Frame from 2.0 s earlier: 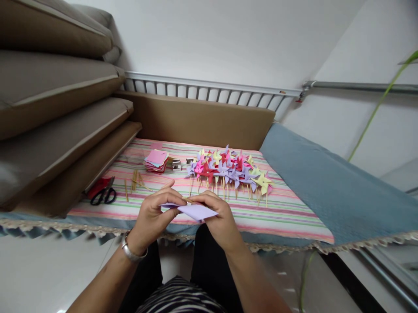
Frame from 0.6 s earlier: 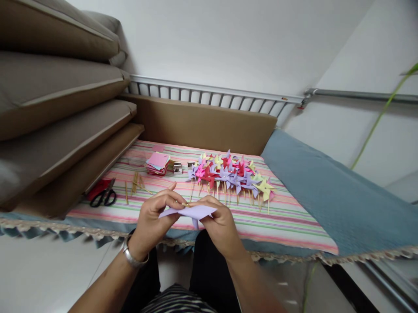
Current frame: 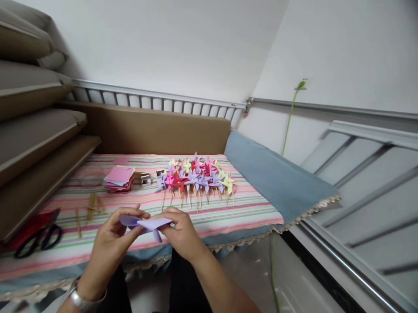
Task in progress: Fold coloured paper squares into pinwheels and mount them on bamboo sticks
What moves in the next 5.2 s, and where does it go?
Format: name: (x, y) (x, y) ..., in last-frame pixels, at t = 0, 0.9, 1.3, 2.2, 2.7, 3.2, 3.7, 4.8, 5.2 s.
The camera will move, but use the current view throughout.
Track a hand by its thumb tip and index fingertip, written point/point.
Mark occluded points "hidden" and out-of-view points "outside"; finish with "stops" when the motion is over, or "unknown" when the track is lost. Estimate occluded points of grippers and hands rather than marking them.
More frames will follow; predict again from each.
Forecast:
purple paper pinwheel on a stick: (149, 224) (159, 207) (170, 191) (170, 184) stops
pink pinwheel paper: (120, 174) (120, 174) (120, 174) (120, 174) (120, 174) (120, 174) (120, 175) (118, 185) (124, 186)
left hand: (143, 223)/(139, 216) (159, 203)/(155, 199) (160, 191)/(155, 186) (124, 211)/(122, 207) (79, 220)/(76, 218) (87, 195)/(85, 195) (87, 192)/(85, 192) (116, 185)/(119, 183) (122, 186)/(122, 183)
right hand: (154, 223)/(146, 219) (173, 235)/(171, 235) (175, 216)/(175, 219) (171, 207)/(172, 209) (142, 212)/(142, 211) (132, 183)/(131, 182) (124, 184)/(124, 178) (130, 193)/(122, 189) (142, 185)/(141, 183)

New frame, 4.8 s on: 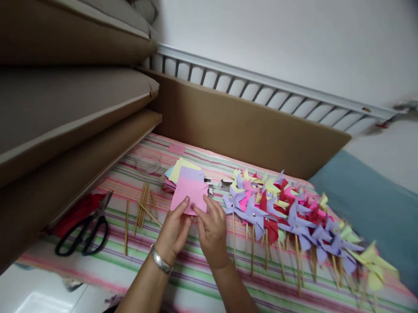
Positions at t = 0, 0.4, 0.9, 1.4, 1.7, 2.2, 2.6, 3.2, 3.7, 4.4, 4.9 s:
pink pinwheel paper: (190, 197) (192, 196) (195, 199) (210, 193) (206, 195) (197, 198) (193, 199) (199, 202) (200, 203) (207, 216) (206, 212)
left hand: (189, 197)/(191, 192) (190, 196)/(189, 188) (192, 198)/(191, 192) (199, 202)/(200, 198) (194, 197)/(203, 198) (190, 200)/(192, 194) (193, 200)/(190, 197) (202, 206)/(199, 202) (207, 209)/(202, 203) (210, 218)/(205, 208) (209, 214)/(207, 211)
right hand: (202, 216)/(193, 205) (219, 207)/(215, 200) (209, 210)/(208, 206) (216, 204)/(214, 203) (219, 208)/(215, 203) (205, 217)/(195, 210) (198, 218)/(193, 215) (204, 209)/(202, 212) (204, 208)/(204, 211) (208, 216)/(209, 198) (208, 211)/(209, 196)

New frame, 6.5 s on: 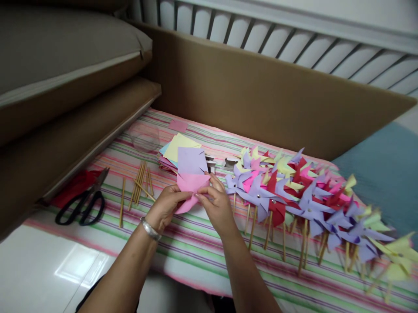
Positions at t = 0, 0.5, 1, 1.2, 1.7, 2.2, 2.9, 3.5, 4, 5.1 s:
pink pinwheel paper: (192, 190) (193, 190) (202, 198) (204, 196) (209, 185) (187, 181) (185, 186) (189, 192) (191, 192) (202, 205)
left hand: (196, 193)/(195, 193) (197, 195)/(196, 193) (201, 204)/(204, 197) (205, 202)/(205, 187) (211, 192)/(208, 187) (187, 181)/(182, 183) (187, 185)/(184, 186) (197, 193)/(196, 190) (198, 192)/(198, 189) (203, 208)/(200, 207)
right hand: (198, 193)/(196, 194) (199, 193)/(200, 185) (202, 200)/(206, 179) (203, 198)/(207, 179) (211, 186)/(222, 174) (214, 185)/(215, 175) (200, 196)/(194, 197) (197, 194)/(197, 196) (198, 193)/(198, 196) (206, 206)/(197, 188)

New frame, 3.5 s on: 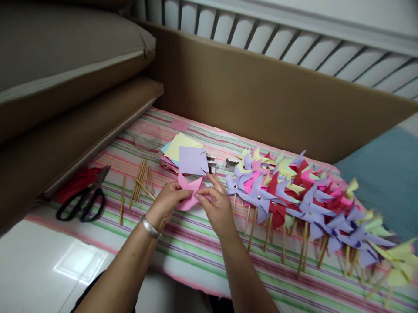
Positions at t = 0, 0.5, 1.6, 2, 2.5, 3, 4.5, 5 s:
pink pinwheel paper: (190, 191) (192, 191) (202, 205) (209, 197) (206, 195) (189, 183) (191, 191) (193, 193)
left hand: (198, 192)/(197, 189) (199, 191)/(198, 189) (204, 207)/(201, 207) (209, 199)/(209, 192) (208, 192)/(208, 193) (189, 180)/(187, 183) (198, 190)/(196, 190) (202, 193)/(200, 191)
right hand: (198, 193)/(197, 195) (198, 193)/(198, 195) (206, 205)/(197, 188) (213, 193)/(214, 178) (210, 191)/(211, 180) (208, 192)/(206, 180) (199, 193)/(199, 196) (201, 192)/(201, 194)

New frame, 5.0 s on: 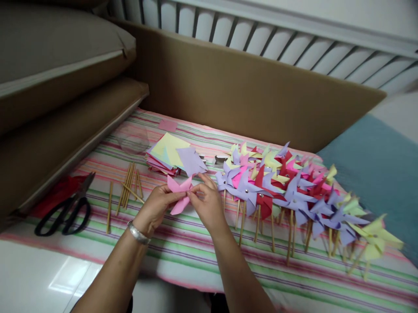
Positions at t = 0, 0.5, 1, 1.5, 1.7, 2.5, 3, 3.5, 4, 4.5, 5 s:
pink pinwheel paper: (181, 193) (164, 179) (120, 164) (100, 165) (93, 165) (85, 164) (63, 162) (75, 163) (102, 165) (110, 167) (117, 169)
bunch of purple, blue and yellow paper squares: (188, 160) (188, 160) (178, 177) (176, 174) (176, 172) (201, 157) (155, 147) stops
left hand: (188, 192)/(187, 191) (164, 180)/(160, 181) (120, 169)/(115, 171) (100, 170)/(94, 171) (93, 170)/(86, 172) (86, 169)/(79, 173) (68, 168)/(59, 171) (82, 169)/(71, 171) (103, 168)/(99, 171) (112, 169)/(108, 168) (116, 171)/(114, 171)
right hand: (189, 191)/(189, 194) (211, 180)/(208, 178) (172, 193)/(194, 173) unknown

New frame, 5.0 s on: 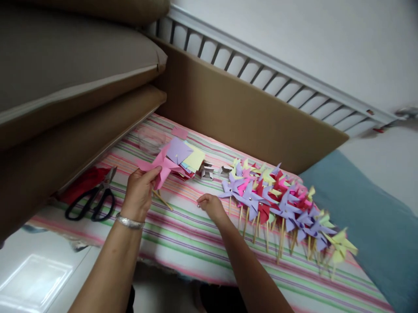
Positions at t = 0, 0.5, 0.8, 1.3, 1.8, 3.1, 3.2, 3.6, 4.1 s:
pink pinwheel paper: (161, 166) (167, 167) (174, 171) (191, 179) (210, 186) (207, 190) stops
small metal pin: hidden (199, 208) (197, 203) (203, 200) (213, 191) stops
left hand: (163, 167)/(157, 167) (170, 169)/(164, 167) (176, 172)/(171, 173) (194, 178)/(188, 179) (213, 187)/(211, 186) (213, 189)/(211, 188) (213, 189)/(211, 188) (214, 191)/(211, 189) (216, 193)/(213, 190)
right hand: (204, 201)/(198, 200) (204, 212)/(198, 208) (202, 205)/(196, 205) (208, 200)/(203, 201) (216, 192)/(213, 193) stops

